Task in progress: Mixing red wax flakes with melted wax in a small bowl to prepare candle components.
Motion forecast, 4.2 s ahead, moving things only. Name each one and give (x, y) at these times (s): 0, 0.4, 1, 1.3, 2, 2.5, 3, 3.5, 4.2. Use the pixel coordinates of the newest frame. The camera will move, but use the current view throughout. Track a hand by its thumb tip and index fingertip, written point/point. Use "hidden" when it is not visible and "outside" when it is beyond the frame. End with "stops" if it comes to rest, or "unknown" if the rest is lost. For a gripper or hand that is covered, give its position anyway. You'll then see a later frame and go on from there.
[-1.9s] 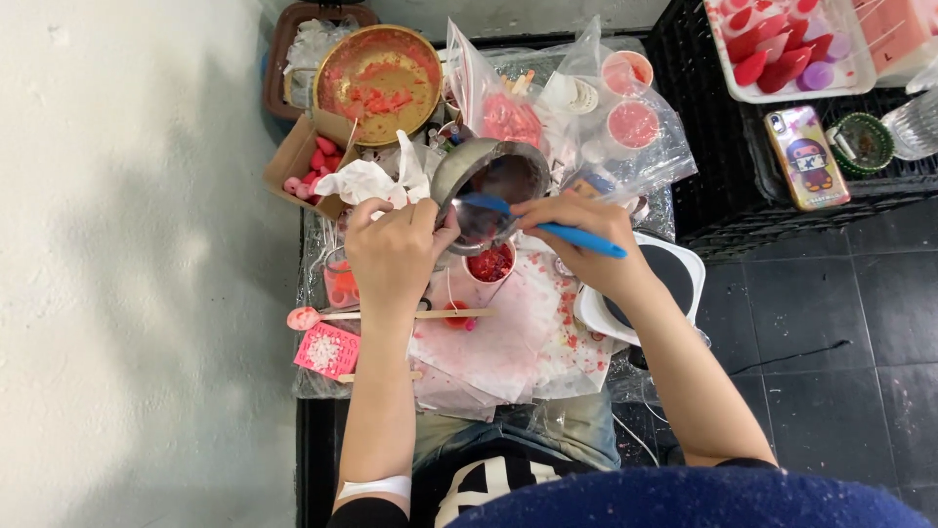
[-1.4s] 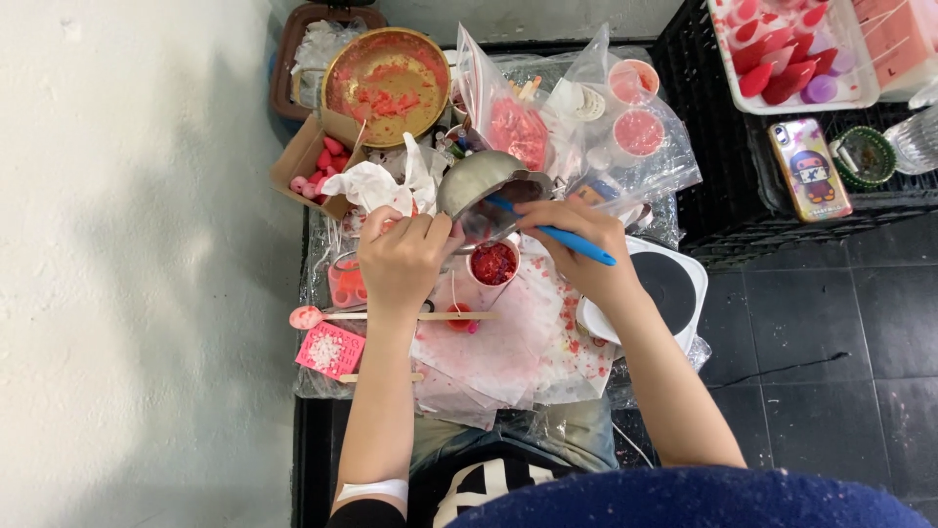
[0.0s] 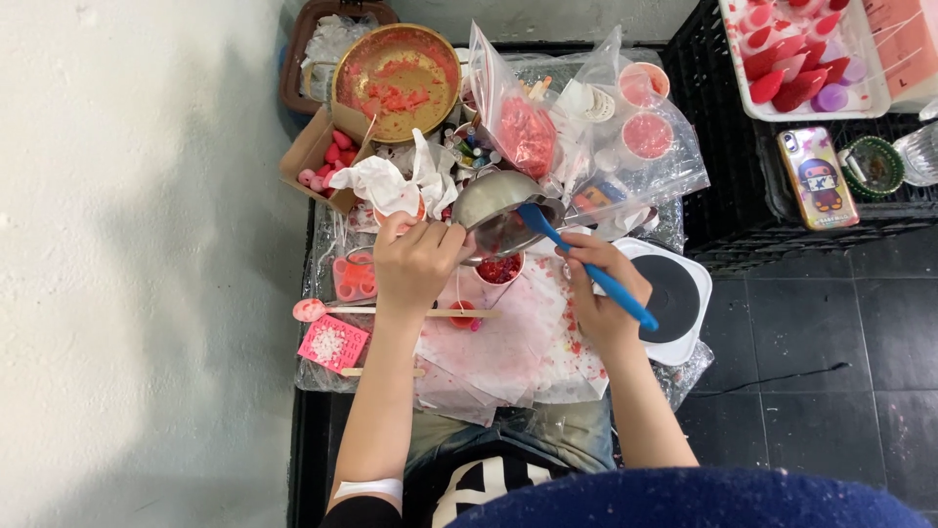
steel melting pot: (503, 214) (499, 211) (507, 214) (503, 213) (509, 210) (517, 204) (475, 194) (564, 192) (692, 277)
blue silicone spatula: (583, 264) (555, 268) (541, 289) (552, 281) (545, 285) (547, 284) (584, 272) (724, 298) (805, 334)
left hand: (468, 229)/(448, 242) (460, 218)/(442, 245) (472, 215)/(455, 246) (459, 215)/(444, 245) (472, 212)/(453, 244) (477, 212)/(457, 246) (437, 193)/(419, 222) (523, 184)/(496, 214) (649, 249)/(622, 263)
right hand: (569, 255)/(574, 253) (547, 265)/(553, 266) (541, 282)/(548, 290) (549, 276)/(557, 282) (545, 277)/(552, 286) (551, 275)/(549, 279) (599, 272)/(592, 272) (761, 306)/(747, 303) (836, 335)/(823, 325)

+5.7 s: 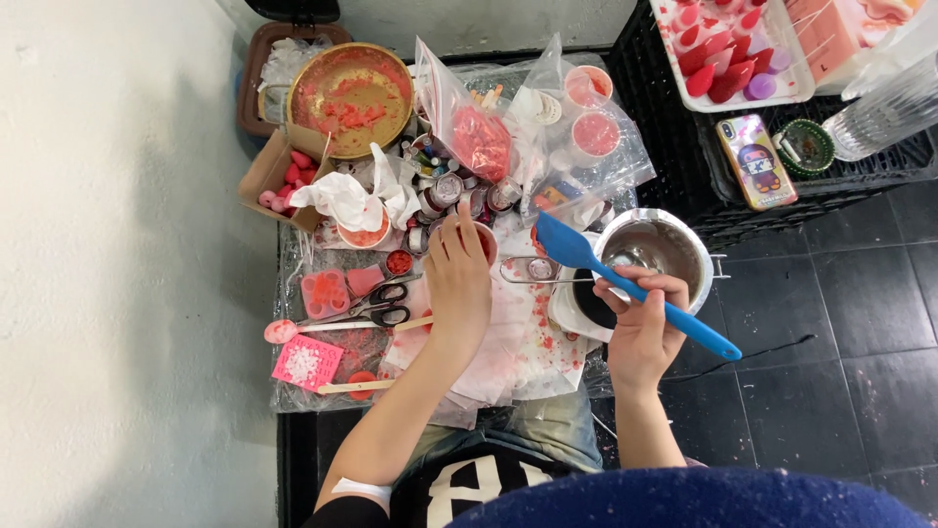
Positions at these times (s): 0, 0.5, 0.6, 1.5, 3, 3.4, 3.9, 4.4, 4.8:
blue silicone spatula: (633, 287) (622, 284) (617, 289) (639, 298) (675, 271) stops
paper cup of red wax flakes: (472, 246) (481, 249) (486, 253) (482, 264) (460, 245) (460, 250) (466, 258) stops
left hand: (473, 258)/(458, 203) (489, 282)/(455, 198) (500, 289)/(464, 200) (492, 305)/(471, 213) (464, 245)/(464, 233) (472, 245)/(473, 222) (547, 331)/(542, 313) (549, 319)/(546, 312) (506, 295)/(503, 288)
right hand: (657, 291)/(645, 283) (656, 285)/(633, 281) (657, 290)/(629, 288) (681, 275)/(658, 299) (723, 269)/(674, 264) stops

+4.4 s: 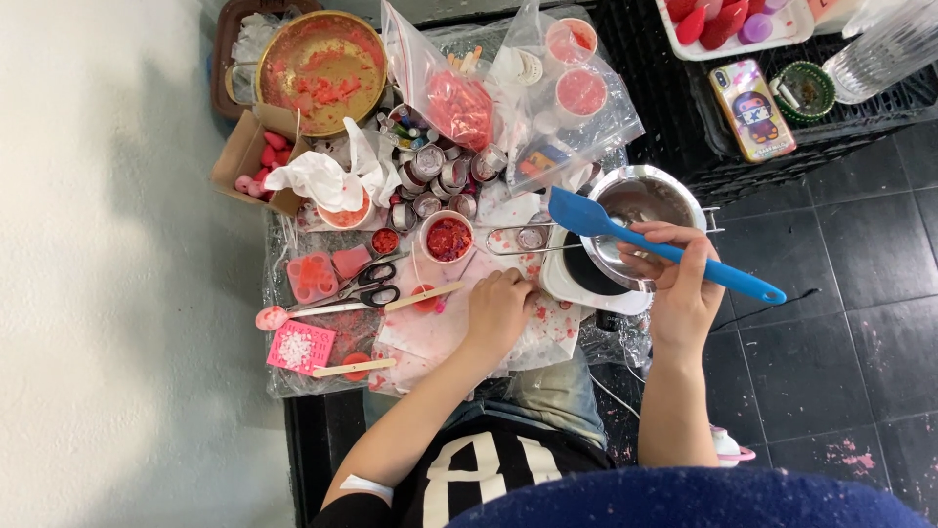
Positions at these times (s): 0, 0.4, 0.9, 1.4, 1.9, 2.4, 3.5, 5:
blue silicone spatula: (663, 249) (659, 249) (651, 253) (649, 252) (644, 253) (581, 261) (518, 278) (489, 298)
left hand: (535, 299)/(532, 292) (489, 278)/(485, 270) (463, 249)/(458, 225) (466, 266)/(461, 247) (525, 323)/(527, 320) (468, 380)/(459, 369) (268, 367)/(261, 360) (486, 305)/(484, 292)
right hand: (705, 241)/(657, 242) (702, 240)/(654, 243) (692, 242)/(644, 245) (691, 243)/(645, 244) (686, 244)/(641, 247) (605, 249)/(571, 249) (541, 267)/(518, 269) (511, 327)/(506, 314)

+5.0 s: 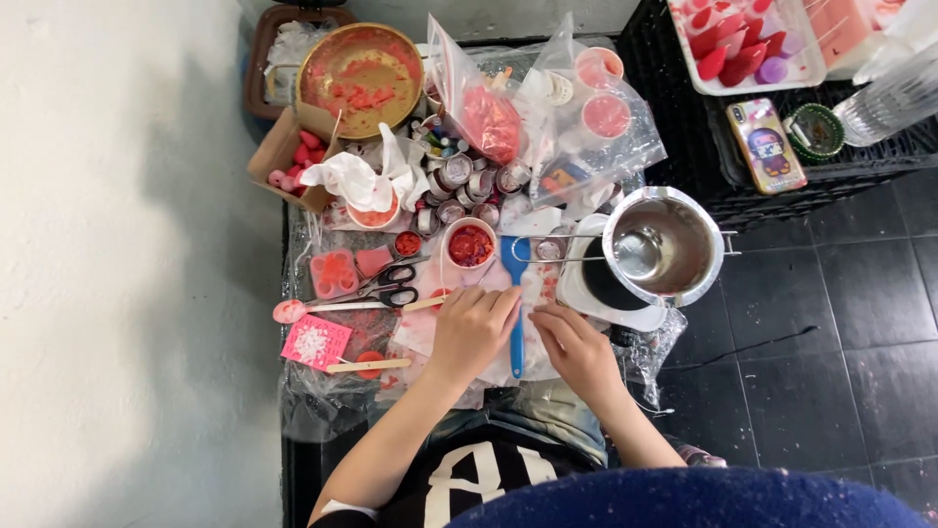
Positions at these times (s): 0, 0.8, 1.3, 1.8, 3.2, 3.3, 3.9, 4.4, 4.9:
steel melting pot: (663, 245) (632, 239) (258, 319) (223, 318) (237, 317) (236, 317) (231, 316) (223, 319) (235, 313)
small red mold with wooden wick stick: (369, 365) (369, 365) (369, 365) (373, 362) (355, 313) stops
small red mold with wooden wick stick: (435, 301) (435, 301) (435, 301) (435, 301) (435, 301) (435, 301) (440, 303) (381, 349) (361, 348)
left hand: (516, 304)/(515, 291) (579, 301)/(552, 283) (296, 407)/(283, 417) (269, 387)/(262, 398) (279, 382)/(272, 391) (278, 382)/(272, 391) (275, 381)/(269, 389) (269, 384)/(263, 395) (278, 377)/(272, 385)
right hand: (539, 327)/(536, 314) (547, 328)/(551, 316) (402, 315)/(388, 304) (376, 387)/(361, 345) (360, 339)/(364, 305) (393, 341)/(403, 327) (431, 318)/(442, 292) (377, 367)/(384, 336) (386, 302)/(389, 292)

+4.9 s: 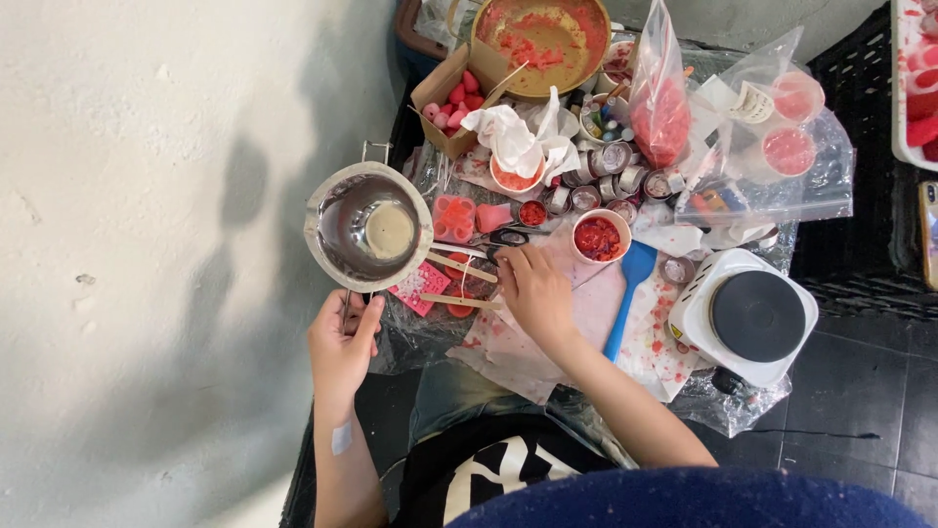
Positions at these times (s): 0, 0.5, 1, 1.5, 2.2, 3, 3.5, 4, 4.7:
steel melting pot: (369, 226) (378, 220) (399, 215) (443, 207) (610, 206) (618, 202) (622, 208) (621, 203) (626, 202)
thin metal scraper tool: (528, 229) (542, 237) (559, 246) (576, 255) (663, 225) (655, 215) (641, 232) (661, 219) (654, 223)
left hand: (379, 300)/(369, 305) (387, 296)/(379, 300) (402, 292)/(384, 302) (440, 290)/(419, 293) (574, 268)/(550, 274) (579, 261)/(563, 271) (581, 267)/(566, 278) (573, 260)/(567, 254) (576, 255)/(562, 261)
right hand: (497, 266)/(503, 258) (509, 239)/(503, 235) (518, 240)/(516, 223) (600, 271)/(596, 259) (675, 246)/(674, 233) (665, 246)/(663, 234) (650, 261)/(643, 239) (673, 247)/(665, 228) (658, 238)/(656, 232)

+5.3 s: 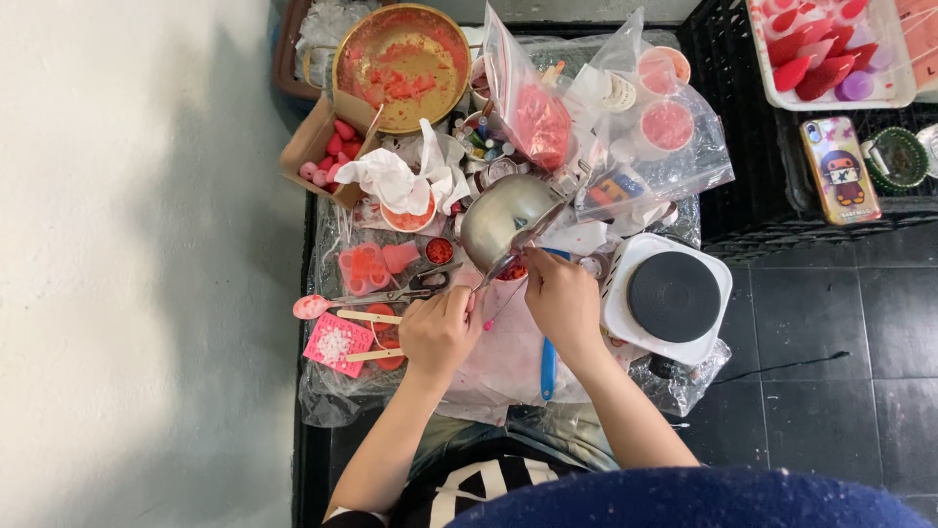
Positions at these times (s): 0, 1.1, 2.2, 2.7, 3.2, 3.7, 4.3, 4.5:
steel melting pot: (511, 224) (508, 224) (509, 214) (459, 214) (470, 214) (472, 213) (479, 216) (487, 218)
thin metal scraper tool: (520, 251) hidden (493, 256) (523, 258) (520, 246) (515, 241) (519, 235) (517, 217)
left hand: (472, 289)/(465, 303) (464, 289)/(464, 290) (477, 278)/(463, 285) (449, 276)/(429, 298) (456, 276)/(438, 295) (460, 275)/(442, 293) (461, 279)/(445, 293) (467, 283)/(448, 296)
right hand: (530, 261)/(524, 248) (511, 262)/(510, 260) (501, 255)/(496, 261) (519, 258)/(535, 260) (523, 257)/(537, 263) (513, 251)/(531, 253) (537, 246)/(535, 242) (533, 227)/(532, 222)

